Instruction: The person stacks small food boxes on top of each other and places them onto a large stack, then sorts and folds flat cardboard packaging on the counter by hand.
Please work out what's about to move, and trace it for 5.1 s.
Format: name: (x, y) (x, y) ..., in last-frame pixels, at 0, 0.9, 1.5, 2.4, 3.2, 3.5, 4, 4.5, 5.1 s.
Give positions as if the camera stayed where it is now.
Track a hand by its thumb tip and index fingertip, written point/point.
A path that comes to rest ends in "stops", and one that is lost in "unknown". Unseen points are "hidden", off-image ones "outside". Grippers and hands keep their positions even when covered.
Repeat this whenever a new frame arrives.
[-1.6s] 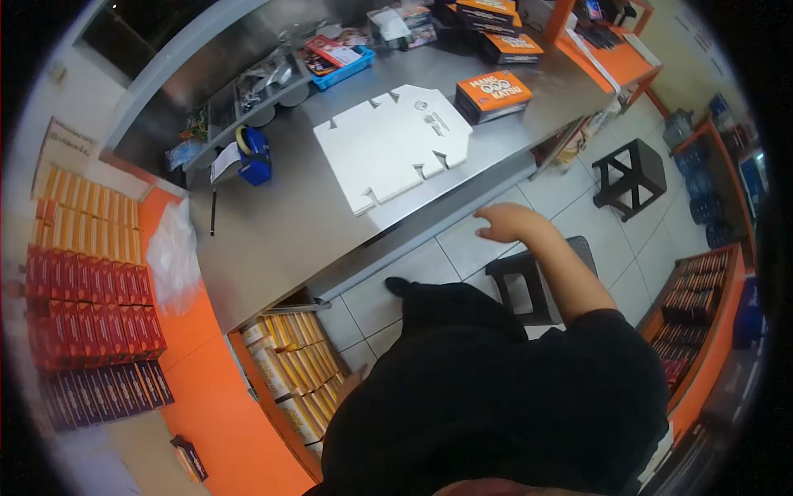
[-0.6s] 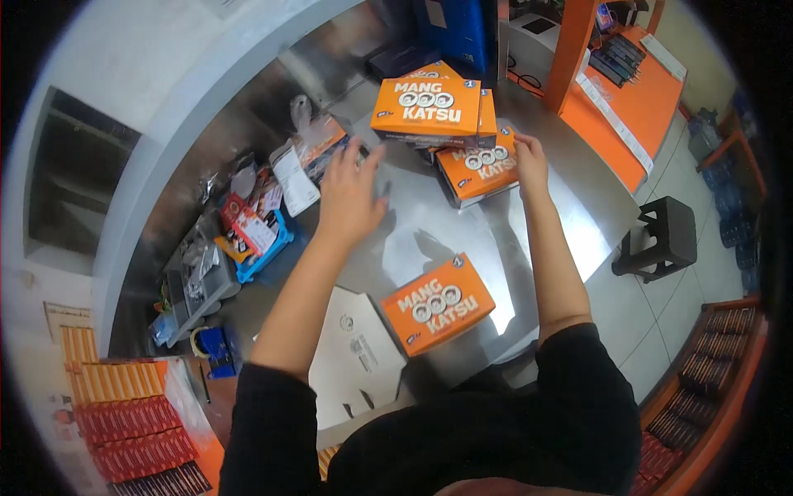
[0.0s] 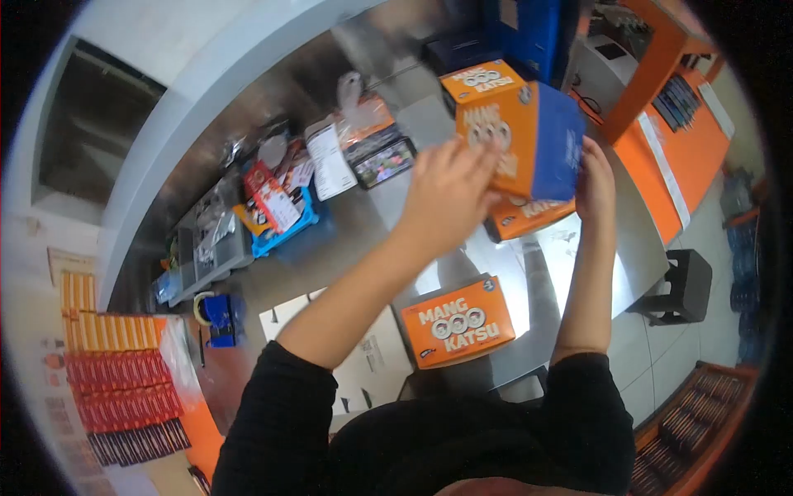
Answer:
pair of orange and navy food boxes: (518, 140) (177, 495) (111, 469) (102, 450) stops
left hand: (491, 198)/(499, 144) outside (115, 483)/(105, 478) (100, 458)/(91, 453) (99, 460)/(92, 463) (102, 467)/(102, 463) (101, 468)/(102, 464) outside/(176, 495) outside
right hand: (579, 148)/(569, 134) outside/(190, 486) (118, 469)/(113, 463) (123, 475)/(123, 475) (100, 451)/(90, 443) (100, 449)/(91, 441) (104, 453)/(94, 447) (166, 460)/(160, 453) (217, 493)/(216, 492)

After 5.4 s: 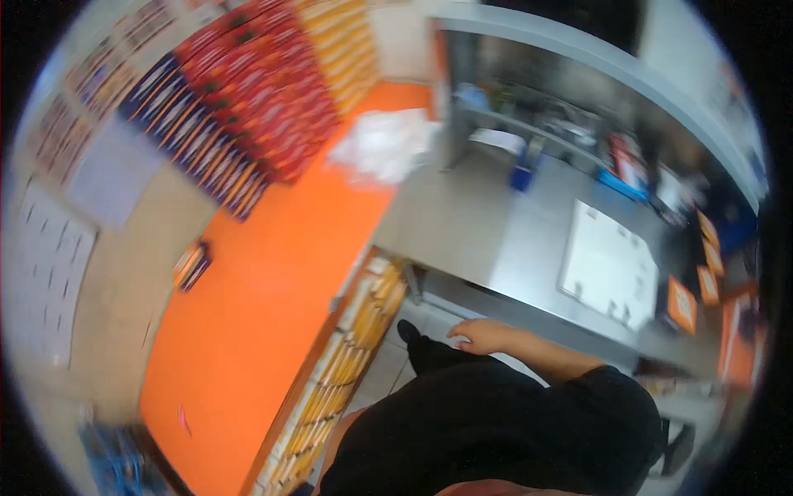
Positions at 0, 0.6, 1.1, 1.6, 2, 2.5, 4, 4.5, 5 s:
orange and navy Mang Katsu box: (679, 305) (679, 305) (682, 303) (682, 304) (678, 314) (712, 331) (724, 309) stops
orange and navy Mang Katsu box: (706, 285) (706, 285) (711, 280) (718, 261) (697, 288) (721, 308) (733, 307) stops
orange and navy Mang Katsu box: (712, 257) (712, 257) (712, 257) (712, 257) (712, 257) (712, 257) (711, 264) (700, 287) (697, 324)
left hand: (372, 406)/(361, 389) (571, 339)/(566, 316) (685, 320)/(695, 300) (679, 309)/(688, 284) (687, 289)/(678, 269) (718, 304)/(709, 291) (712, 280)/(714, 256) (701, 301)/(707, 272) (698, 337)/(707, 310)
right hand: (458, 347)/(450, 338) (663, 323)/(664, 314) (709, 303)/(713, 295) (719, 277)/(723, 271) (703, 303)/(704, 294) (731, 318)/(728, 319) (749, 327)/(751, 323) (744, 325)/(746, 320) (706, 343)/(709, 327)

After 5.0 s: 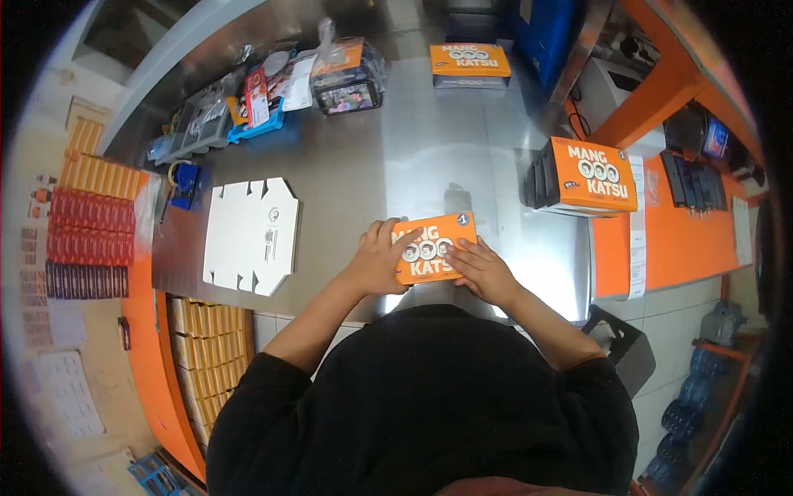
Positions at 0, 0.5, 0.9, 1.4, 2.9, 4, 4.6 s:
orange and navy Mang Katsu box: (434, 248) (432, 231) (609, 186) (595, 178) stops
orange and navy Mang Katsu box: (470, 64) (470, 64) (470, 64) (470, 60) (383, 231) (624, 187) (639, 148)
orange and navy Mang Katsu box: (471, 27) (471, 27) (471, 27) (471, 27) (423, 160) (409, 181) (431, 183)
left hand: (403, 285)/(417, 230) (408, 278)/(416, 218) (584, 223)/(618, 153) (536, 81)/(521, 40) (425, 213)/(419, 172) (541, 216)/(548, 154) (389, 212)/(432, 146)
right hand: (459, 283)/(448, 256) (492, 272)/(497, 244) (636, 254)/(647, 241) (539, 248)/(535, 240) (462, 230)/(466, 218) (635, 247)/(658, 231) (655, 211)/(673, 200)

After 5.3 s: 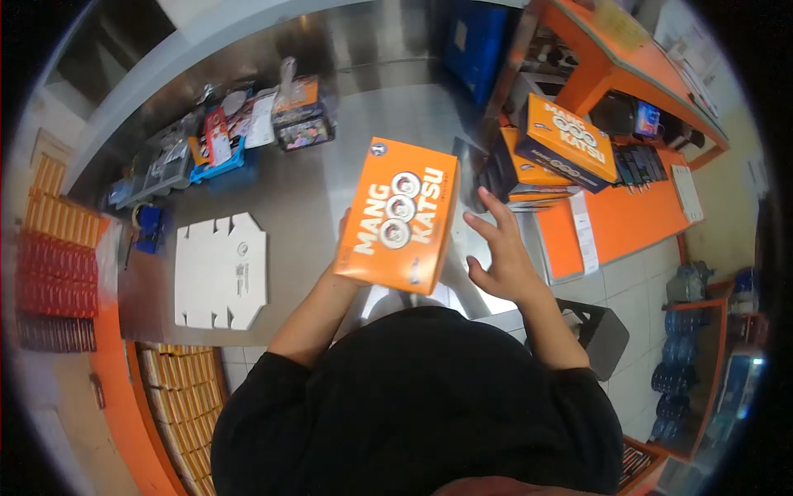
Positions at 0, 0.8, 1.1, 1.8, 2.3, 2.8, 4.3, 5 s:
orange and navy Mang Katsu box: hidden hidden (504, 209) (546, 245) (518, 236) (514, 229) (494, 219) (472, 249)
orange and navy Mang Katsu box: (506, 174) (506, 174) (506, 174) (523, 243) (486, 243) (476, 239) (453, 218) (440, 259)
orange and navy Mang Katsu box: (527, 171) (527, 171) (527, 171) (494, 251) (448, 255) (436, 245) (410, 225) (406, 272)
orange and navy Mang Katsu box: (567, 143) (567, 143) (567, 143) (457, 244) (400, 222) (391, 239) (366, 235) (372, 284)
orange and navy Mang Katsu box: (399, 216) (614, 134) (610, 137) (405, 233) (365, 244) (346, 233) (324, 244) (337, 297)
left hand: (353, 202)/(402, 196) (596, 163)/(605, 142) (598, 159)/(600, 134) (393, 249)/(377, 207) (344, 241)/(336, 233) (361, 275)/(328, 234) (344, 293)/(309, 253) (335, 285)/(338, 288)
right hand: (470, 261)/(465, 217) (610, 199)/(629, 184) (542, 206)/(544, 209) (539, 203)/(556, 178) (545, 226)/(547, 223) (494, 280)/(504, 247) (486, 279)/(503, 237) (459, 248)/(468, 239)

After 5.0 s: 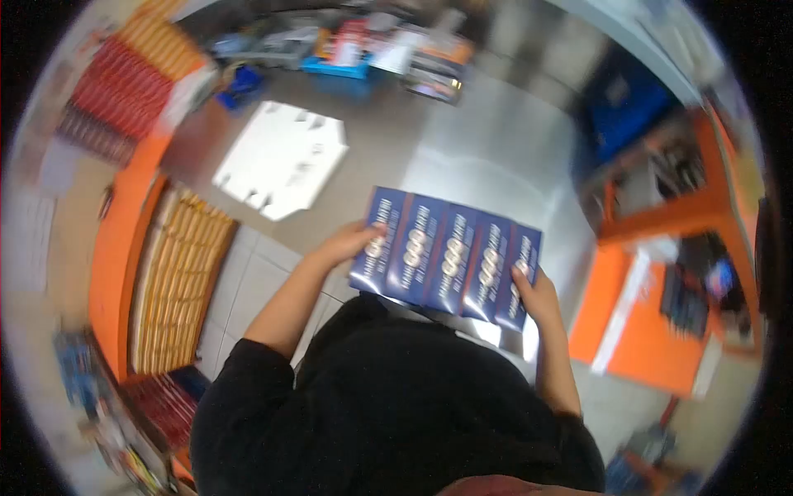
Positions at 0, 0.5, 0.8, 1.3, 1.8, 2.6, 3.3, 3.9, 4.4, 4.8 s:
orange and navy Mang Katsu box: (520, 278) (231, 186) (156, 206) (121, 176) (132, 163) (132, 155) stops
orange and navy Mang Katsu box: (488, 267) (212, 204) (145, 225) (114, 182) (126, 161) (126, 151) stops
orange and navy Mang Katsu box: (454, 258) (171, 227) (121, 246) (101, 185) (118, 157) (118, 147) stops
orange and navy Mang Katsu box: (418, 249) (151, 241) (108, 265) (93, 189) (112, 153) (111, 142) stops
orange and navy Mang Katsu box: (378, 241) (141, 254) (104, 286) (88, 198) (111, 150) (111, 136) (100, 138) stops
left hand: (384, 228)/(383, 232) (119, 274)/(124, 248) (84, 304)/(85, 289) (70, 192)/(68, 190) (96, 146)/(93, 143) (98, 134)/(95, 132) (105, 154)/(105, 142) (131, 181)/(131, 170) (133, 237)/(130, 227) (148, 243)/(152, 240)
right hand: (514, 268)/(524, 266) (212, 217)/(227, 184) (153, 226)/(156, 211) (125, 178)/(129, 168) (136, 162)/(142, 159) (132, 158)/(139, 152) (135, 195)/(133, 190) (135, 199)/(134, 193) (132, 199)/(133, 195) (207, 320)/(216, 321)

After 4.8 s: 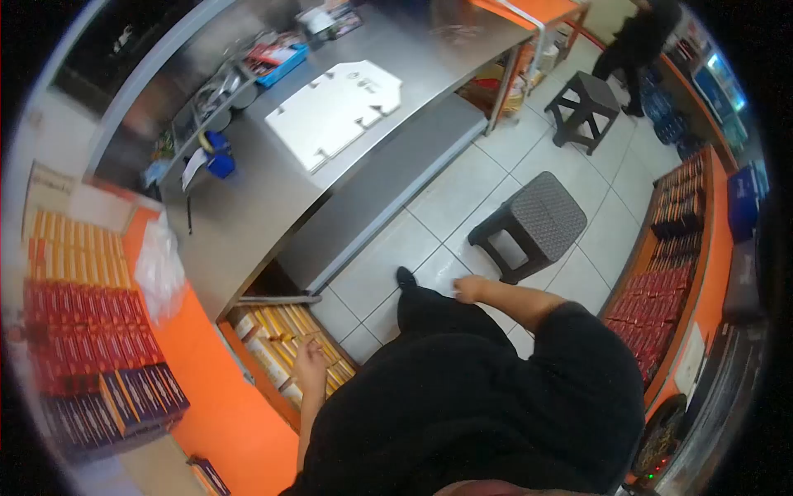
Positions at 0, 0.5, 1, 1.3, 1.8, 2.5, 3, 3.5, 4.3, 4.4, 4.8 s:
stack of flat white cardboard blanks: (335, 114) (335, 114) (372, 94) (409, 66) (414, 65) (414, 65) (415, 63) (408, 67) (413, 63) stops
dark plastic stool: (532, 226) (546, 190) (534, 182) (517, 144) (500, 135) (491, 117) hidden hidden hidden hidden hidden
left hand: (314, 347)/(312, 338) (318, 150)/(302, 146) (361, 97)/(334, 106) (387, 67)/(361, 64) (388, 65)/(370, 54) (388, 64)/(371, 54) (390, 65)/(371, 56) (394, 62)/(374, 62) (385, 62)/(371, 57) (384, 60)/(369, 53) (390, 58)/(372, 55)
right hand: (456, 297)/(459, 290) (540, 235)/(542, 236) (536, 223)/(536, 225) (519, 167)/(520, 171) (509, 155)/(512, 160) (517, 67)/(517, 69) (470, 24)/(467, 19) (474, 19)/(470, 17) (472, 19)/(468, 17) (470, 18)/(465, 15) (477, 20)/(478, 19)

